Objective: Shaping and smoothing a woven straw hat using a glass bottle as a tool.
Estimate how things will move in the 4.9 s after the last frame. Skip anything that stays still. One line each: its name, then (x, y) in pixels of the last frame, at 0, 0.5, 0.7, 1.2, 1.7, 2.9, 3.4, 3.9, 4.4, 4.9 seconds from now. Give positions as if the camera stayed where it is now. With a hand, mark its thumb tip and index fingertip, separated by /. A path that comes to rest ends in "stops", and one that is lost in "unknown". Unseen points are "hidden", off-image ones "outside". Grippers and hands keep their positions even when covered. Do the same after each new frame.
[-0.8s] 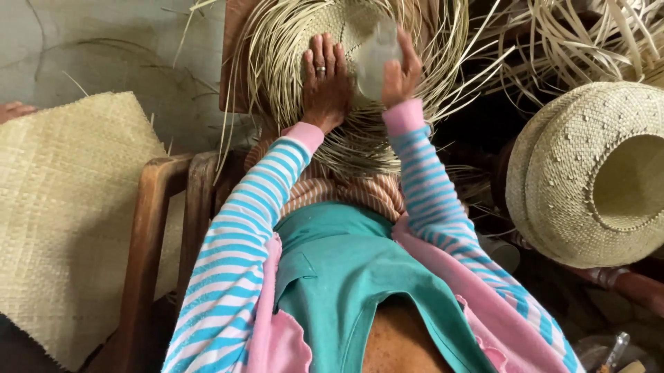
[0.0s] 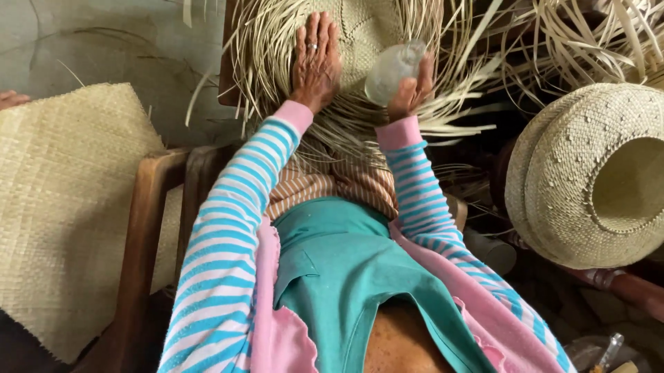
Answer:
clear glass bottle: (394, 73) (389, 44) (387, 33) (362, 17) (388, 9) (384, 4) (409, 63) (460, 117) (530, 91) hidden
left hand: (334, 53)/(335, 20) (339, 56)/(340, 21) (349, 60)/(336, 26) (349, 60)/(344, 26) (357, 60)/(346, 25) (363, 58)/(354, 28) (411, 112)/(392, 34) (435, 130)/(429, 87) (424, 72)/(424, 12) (380, 76)/(379, 41)

